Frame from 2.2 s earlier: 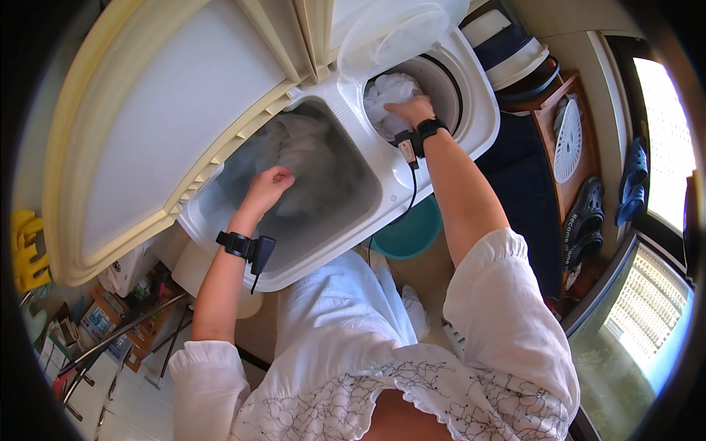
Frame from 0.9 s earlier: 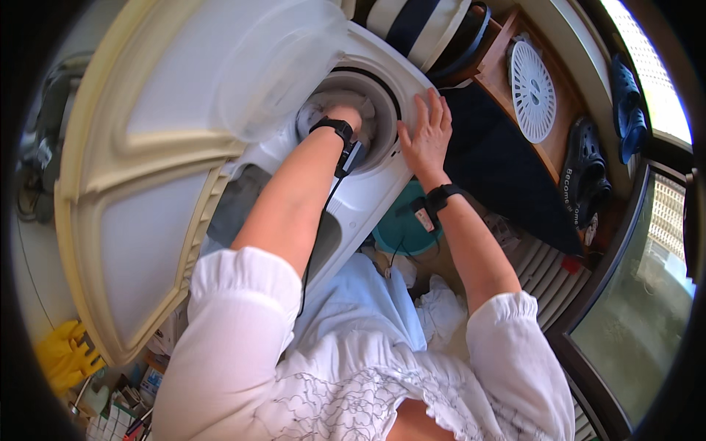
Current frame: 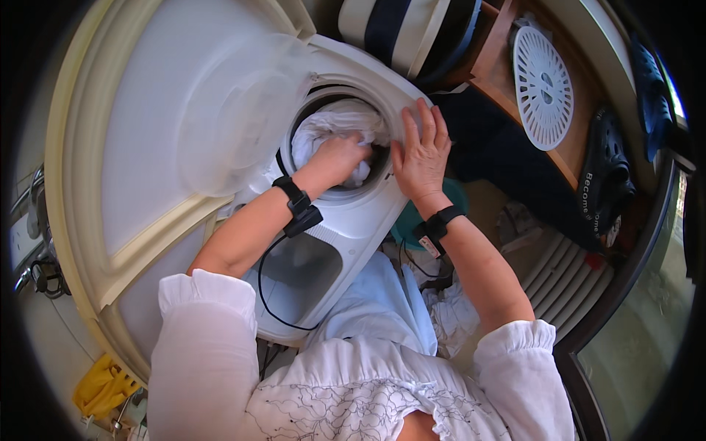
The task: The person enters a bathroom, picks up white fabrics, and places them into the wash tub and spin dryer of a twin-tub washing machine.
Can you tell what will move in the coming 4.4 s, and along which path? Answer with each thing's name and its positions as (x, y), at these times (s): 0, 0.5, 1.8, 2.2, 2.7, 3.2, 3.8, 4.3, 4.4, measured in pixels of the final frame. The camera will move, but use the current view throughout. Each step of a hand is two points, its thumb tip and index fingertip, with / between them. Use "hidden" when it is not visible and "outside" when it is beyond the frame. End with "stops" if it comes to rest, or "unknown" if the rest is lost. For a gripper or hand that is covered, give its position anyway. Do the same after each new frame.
small white garment: (334, 137) (344, 134) (342, 145) (332, 155) stops
large white garment: (272, 232) (272, 232) (272, 232) (272, 232) (278, 216) (254, 310) (244, 292) (244, 304) (244, 305)
left hand: (350, 158)/(366, 150) (341, 166)/(347, 105) (366, 144)/(354, 144) (289, 246)/(283, 244) (311, 236)/(304, 227) (233, 296)/(234, 288) (271, 266)/(250, 247) (267, 262)/(271, 256) (256, 274)/(263, 267)
right hand: (401, 143)/(408, 110) (397, 144)/(404, 110) (395, 145)/(398, 110) (395, 137)/(403, 107) (394, 129)/(404, 100) (312, 231)/(286, 204) (205, 319)/(213, 305) (116, 407)/(120, 358) (105, 358)/(120, 299)

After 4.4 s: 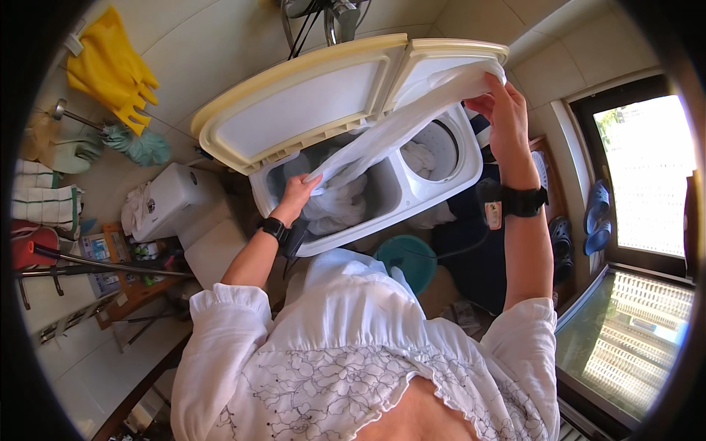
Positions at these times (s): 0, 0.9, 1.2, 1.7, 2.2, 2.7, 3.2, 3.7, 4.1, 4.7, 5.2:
large white garment: (359, 157) (319, 193) (323, 189) (331, 193) (310, 192) (315, 175) (348, 156) (375, 95) (329, 105) (337, 175) (329, 165)
left hand: (321, 176)/(320, 181) (321, 147)/(321, 150) (308, 172)/(301, 166) (314, 195)/(302, 190) (302, 188)/(298, 177) (272, 169)/(275, 147) (334, 157)/(323, 141) (257, 49)/(287, 21) outside (290, 163)/(286, 132) (338, 137)/(339, 135)
right hand: (490, 73)/(475, 75) (320, 199)/(327, 182) (331, 193)/(336, 192) (368, 170)/(364, 173) (334, 191)/(330, 169) (348, 138)/(341, 141) (358, 123)/(349, 115) (480, 12)/(467, 3) (388, 112)/(393, 83) (346, 153)/(347, 139) (338, 181)/(340, 156)

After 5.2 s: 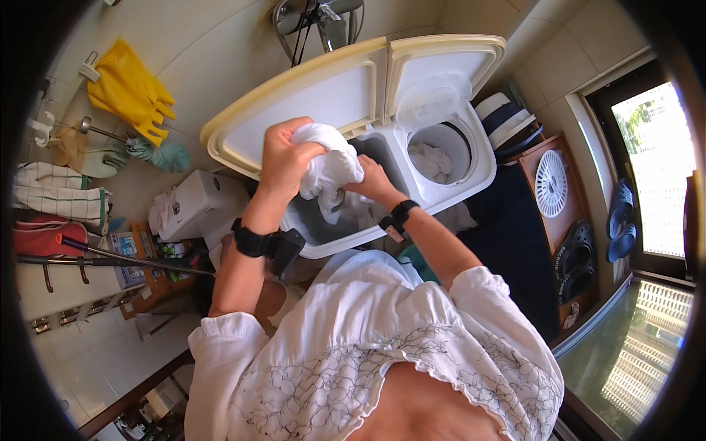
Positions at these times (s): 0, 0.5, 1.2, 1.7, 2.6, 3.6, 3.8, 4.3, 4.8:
large white garment: (332, 171) (310, 148) (323, 162) (336, 195) (339, 150) (439, 126) (416, 163) (402, 161) (400, 180)
left hand: (324, 145)/(325, 142) (202, 109)/(211, 99) (258, 149)/(259, 144) (340, 200)/(337, 192) (245, 147)/(247, 128) (454, 68)/(459, 65) (415, 156)/(408, 129) (350, 206)/(342, 194) (380, 217)/(376, 178)
right hand: (346, 187)/(348, 163) (376, 90)/(370, 89) (390, 115)/(388, 91) (344, 204)/(344, 179) outside (492, 81)/(491, 74) (457, 153)/(474, 144) (375, 166)/(373, 154) (416, 176)/(412, 164)

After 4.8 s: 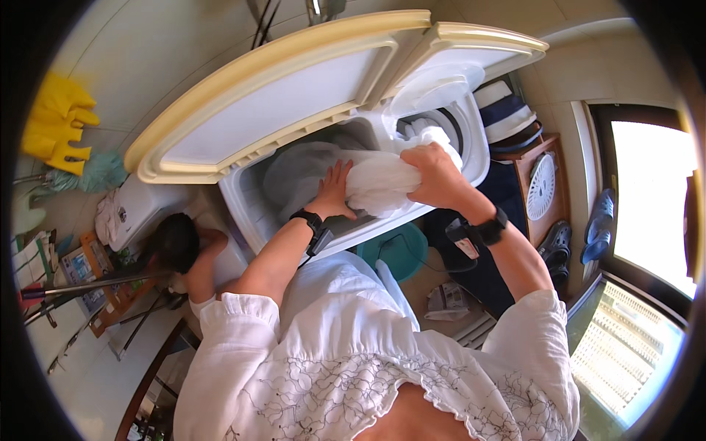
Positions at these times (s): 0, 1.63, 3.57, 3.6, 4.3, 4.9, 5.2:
large white garment: (386, 176) (401, 160) (422, 148) (422, 145) (410, 150) (396, 156) (392, 158)
left hand: (357, 209)/(353, 164) (359, 147)/(365, 149) (400, 150)/(413, 145) (398, 147)/(416, 140) (391, 167)/(420, 137) (393, 146)/(401, 136) (390, 150)/(392, 140)
right hand: (415, 184)/(411, 170) (398, 196)/(403, 178) (428, 177)/(430, 146) (426, 176)/(430, 143) (405, 172)/(422, 132) (403, 150)/(410, 142) (405, 149)/(405, 148)

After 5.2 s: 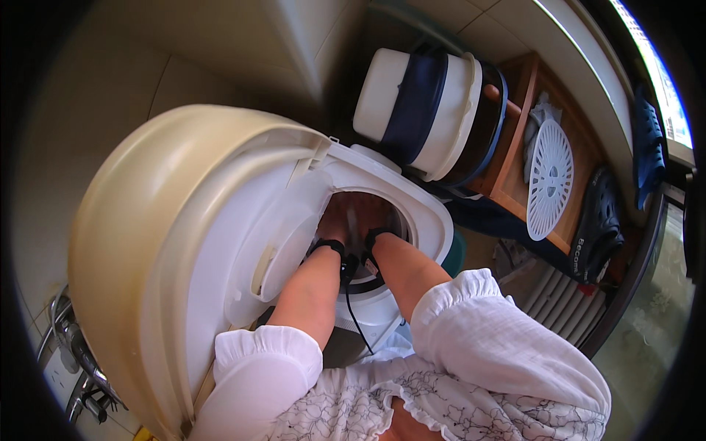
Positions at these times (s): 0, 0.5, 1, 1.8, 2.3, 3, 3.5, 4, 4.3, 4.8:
large white garment: (353, 220) (347, 226) (352, 228) (354, 227) (348, 230) (345, 188) (348, 245) stops
left hand: (346, 210)/(342, 194) (345, 216)/(339, 199) (345, 218)/(340, 205) (344, 224)/(340, 207) (343, 223)/(337, 205) (341, 210)/(339, 176) (362, 257)/(356, 247) (300, 314)/(298, 309) (308, 314)/(303, 309) (310, 308)/(302, 302)
right hand: (358, 202)/(358, 197) (352, 205)/(354, 201) (352, 214)/(353, 207) (347, 215)/(349, 206) (349, 214)/(348, 203) (351, 205)/(344, 186) (384, 262)/(380, 246) (383, 268)/(384, 252) stops

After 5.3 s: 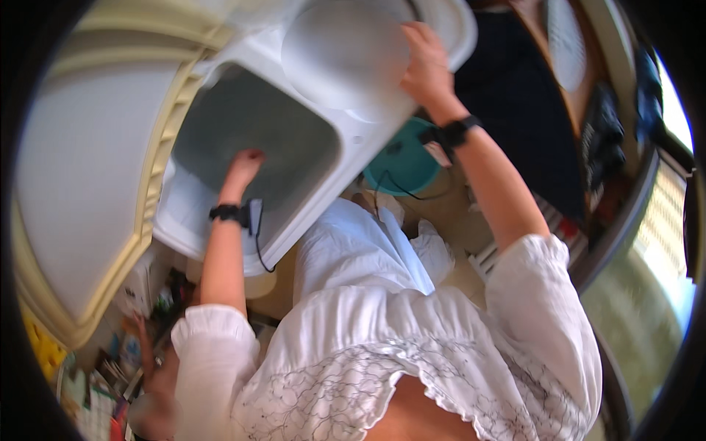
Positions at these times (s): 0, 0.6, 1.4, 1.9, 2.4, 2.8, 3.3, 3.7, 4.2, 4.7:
round white slotted spin cover: (565, 42) (565, 42) (565, 42) (565, 42) (565, 42) (565, 42) (566, 79) (371, 40) (351, 30) (362, 27)
left hand: (264, 156)/(261, 155) (258, 133)/(265, 126) (345, 146)/(358, 104) (345, 139)/(360, 103) (316, 27)/outside (505, 37)/(482, 12) (513, 42)/(510, 50) (328, 43)/(314, 23) (313, 26)/(307, 10) (339, 54)/(347, 41)
right hand: (388, 53)/(396, 30) (476, 121)/(479, 121) (469, 208)/(485, 197) (445, 255)/(453, 250) (443, 251)/(453, 243) (469, 202)/(477, 188) (562, 156)/(542, 134) (405, 57)/(412, 49) (375, 39)/(383, 33) (370, 71)/(367, 60)

